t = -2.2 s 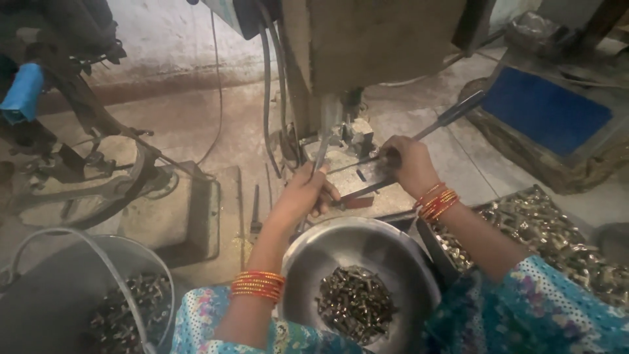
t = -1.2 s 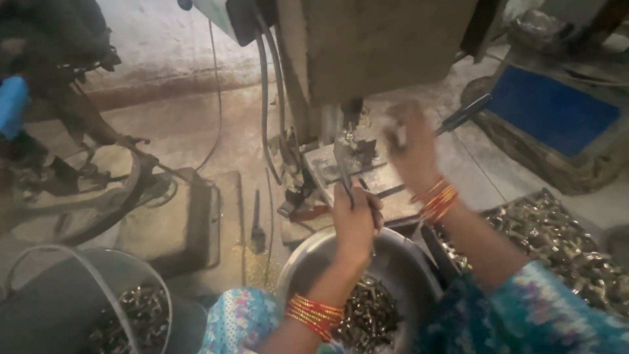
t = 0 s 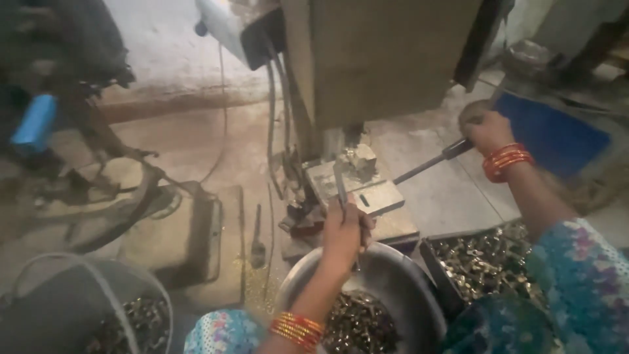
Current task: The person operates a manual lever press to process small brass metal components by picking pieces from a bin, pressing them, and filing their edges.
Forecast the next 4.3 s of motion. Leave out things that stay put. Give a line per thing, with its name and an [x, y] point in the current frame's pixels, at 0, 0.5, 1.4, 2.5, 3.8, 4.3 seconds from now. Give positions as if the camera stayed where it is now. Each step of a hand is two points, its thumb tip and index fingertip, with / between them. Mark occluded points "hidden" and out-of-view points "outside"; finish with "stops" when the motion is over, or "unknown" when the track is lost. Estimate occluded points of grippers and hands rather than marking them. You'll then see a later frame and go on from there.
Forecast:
flat metal file: [341, 189] [333, 189] [349, 195] [339, 190] [342, 195] [359, 200]
press lever with dark grip: [450, 152] [463, 151] stops
small brass component: hidden hidden hidden [428, 190] [478, 204] [464, 191]
left hand: [346, 198]/[353, 209] [334, 208]/[339, 215] [361, 210]/[367, 226] [343, 203]/[345, 210] [346, 214]/[348, 212] [373, 218]/[380, 229]
right hand: [468, 125]/[470, 120] [527, 248]/[532, 233] [524, 266]/[519, 253] [440, 195]/[440, 185] [487, 209]/[487, 205] [474, 193]/[478, 188]

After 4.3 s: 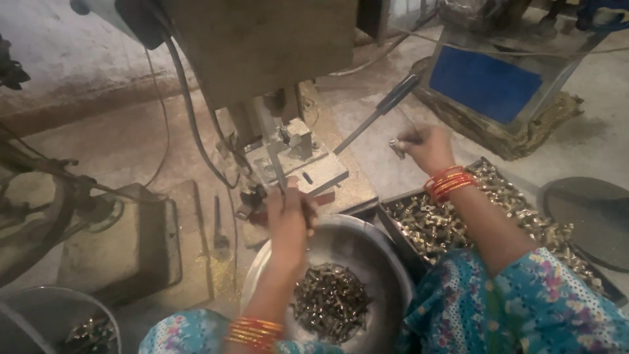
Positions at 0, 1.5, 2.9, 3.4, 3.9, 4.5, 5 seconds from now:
flat metal file: [278, 170] [259, 167] [269, 150] [261, 157] [258, 161] stops
small brass component: [396, 147] [279, 138] [281, 132] [281, 132] hidden hidden hidden
left hand: [294, 186]/[305, 196] [270, 184]/[271, 191] [283, 168]/[290, 166] [263, 177]/[273, 200] [263, 179]/[272, 178] stops
right hand: [398, 146]/[402, 140] [286, 146]/[284, 138] [402, 97]/[395, 92] [420, 86]/[426, 67] [435, 230]/[430, 214] [441, 235]/[435, 227] [435, 229]/[431, 220]

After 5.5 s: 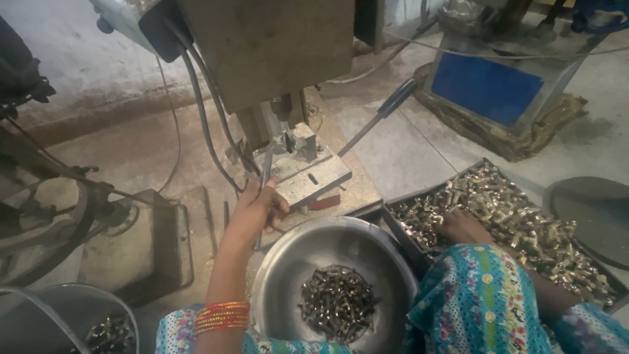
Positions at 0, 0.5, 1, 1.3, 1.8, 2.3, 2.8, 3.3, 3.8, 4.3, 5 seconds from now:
flat metal file: [266, 167] [266, 166] [266, 166] [267, 167] [268, 172] [272, 173] [265, 173] [286, 176] [276, 163] [274, 169] [260, 169]
press lever with dark grip: [385, 110] [385, 110] [385, 110] [385, 110] [385, 110] [385, 110] [385, 110] [385, 110] [383, 122] [385, 125] [381, 111]
small brass component: hidden [440, 200] [374, 151] [311, 163] [296, 153] [289, 145] [288, 144] [285, 140] [285, 140] [285, 140] hidden
left hand: [272, 183]/[278, 186] [273, 182]/[277, 184] [273, 181]/[276, 190] [274, 181]/[278, 187] [276, 184]/[278, 190] [281, 189]/[286, 197] [272, 188]/[275, 194] [297, 182]/[309, 198] [290, 177]/[298, 176] [284, 178]/[295, 186] [266, 187]/[272, 181]
right hand: [444, 238]/[437, 232] [442, 201]/[438, 199] [379, 150]/[372, 143] [311, 167]/[312, 157] [299, 168]/[296, 155] [292, 156]/[295, 149] [296, 153]/[294, 147] [343, 104]/[339, 95] [383, 101]/[380, 100] [393, 97]/[397, 98] [430, 194]/[427, 191]

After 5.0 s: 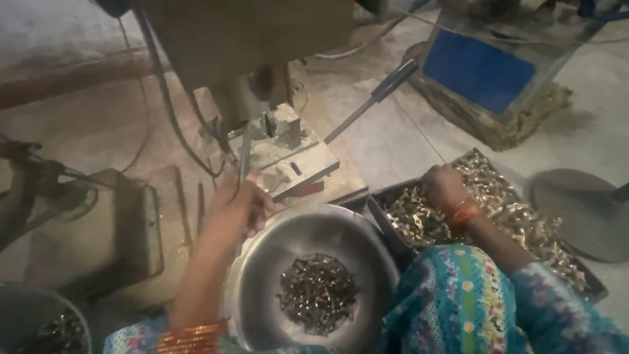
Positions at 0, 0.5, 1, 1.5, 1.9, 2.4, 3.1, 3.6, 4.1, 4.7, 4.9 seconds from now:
flat metal file: [245, 157] [246, 157] [246, 160] [246, 160] [247, 158] [250, 158] [248, 156] [245, 162] [242, 160] [270, 166] [266, 157]
press lever with dark grip: [380, 93] [380, 93] [380, 93] [380, 93] [380, 93] [380, 93] [380, 93] [380, 93] [380, 93] [369, 109] [382, 100]
small brass component: hidden hidden hidden hidden hidden hidden [415, 163] [282, 150] [272, 129] [272, 122] [272, 122]
left hand: [252, 178]/[259, 171] [253, 178]/[261, 174] [255, 178]/[264, 188] [254, 181]/[262, 183] [254, 182]/[263, 176] [256, 180]/[263, 172] [252, 177]/[260, 176] [252, 176]/[259, 181] [247, 178]/[253, 181] [286, 175]/[294, 184] [281, 173]/[291, 173]
right hand: [425, 185]/[421, 181] [406, 199]/[397, 193] [400, 207]/[401, 201] [401, 210]/[404, 208] [414, 210]/[412, 198] [466, 177]/[461, 168] [416, 165]/[421, 163] [282, 161]/[284, 146] [278, 150]/[278, 137] [343, 62]/[346, 35] [389, 72]/[384, 59]

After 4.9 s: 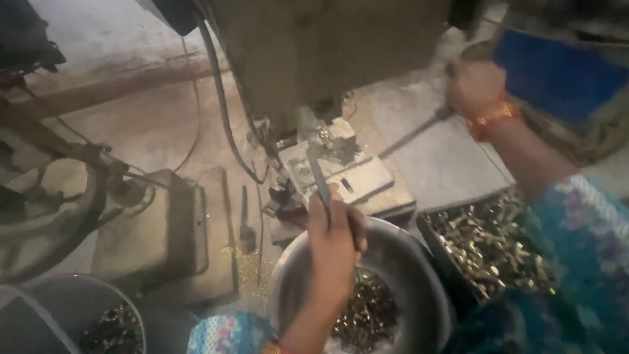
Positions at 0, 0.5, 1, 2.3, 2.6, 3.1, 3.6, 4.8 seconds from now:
flat metal file: [319, 179] [306, 172] [304, 174] [301, 186] [300, 186] [300, 185] [300, 185] [310, 182]
press lever with dark grip: [442, 114] [435, 134] [447, 109] [446, 126] [446, 126] [446, 126] [446, 126] [436, 123]
small brass component: hidden hidden hidden hidden [437, 179] [367, 173] [364, 181] [317, 139]
left hand: [335, 198]/[345, 198] [322, 193]/[334, 193] [312, 196]/[320, 204] [308, 207]/[314, 205] [309, 205]/[313, 208] [307, 204]/[312, 207] [306, 202]/[312, 205] [325, 199]/[334, 199]
right hand: [456, 85]/[450, 70] [449, 111]/[442, 103] [479, 81]/[481, 58] [511, 214]/[506, 209] [451, 185]/[451, 175] [373, 180]/[368, 165] [373, 185]/[368, 175] [455, 95]/[446, 91]

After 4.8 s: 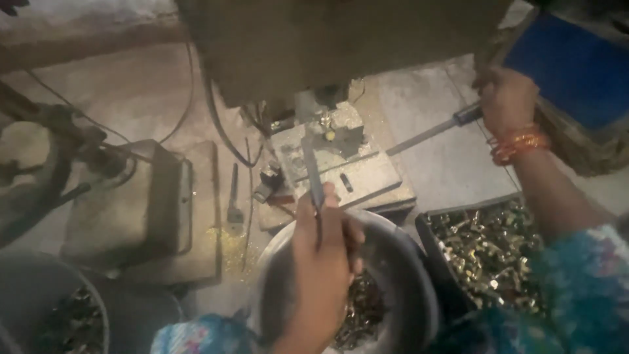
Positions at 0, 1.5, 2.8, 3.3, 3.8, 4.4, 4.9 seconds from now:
flat metal file: [313, 179] [293, 174] [291, 172] [291, 172] [312, 189] [300, 167] [307, 178]
press lever with dark grip: [463, 117] [465, 117] [465, 117] [465, 117] [465, 117] [450, 121] [461, 118]
small brass component: hidden hidden [371, 175] [344, 157] [321, 127] stops
left hand: [331, 203]/[340, 202] [299, 197]/[303, 195] [297, 194]/[303, 194] [293, 193]/[300, 190] [331, 204]/[342, 218] [315, 198]/[325, 184] [322, 195]/[331, 207]
right hand: [488, 86]/[478, 80] [499, 220]/[500, 214] [390, 193]/[380, 180] [362, 173]/[349, 161] [352, 143]/[362, 120] [469, 97]/[463, 97] [483, 78]/[489, 69]

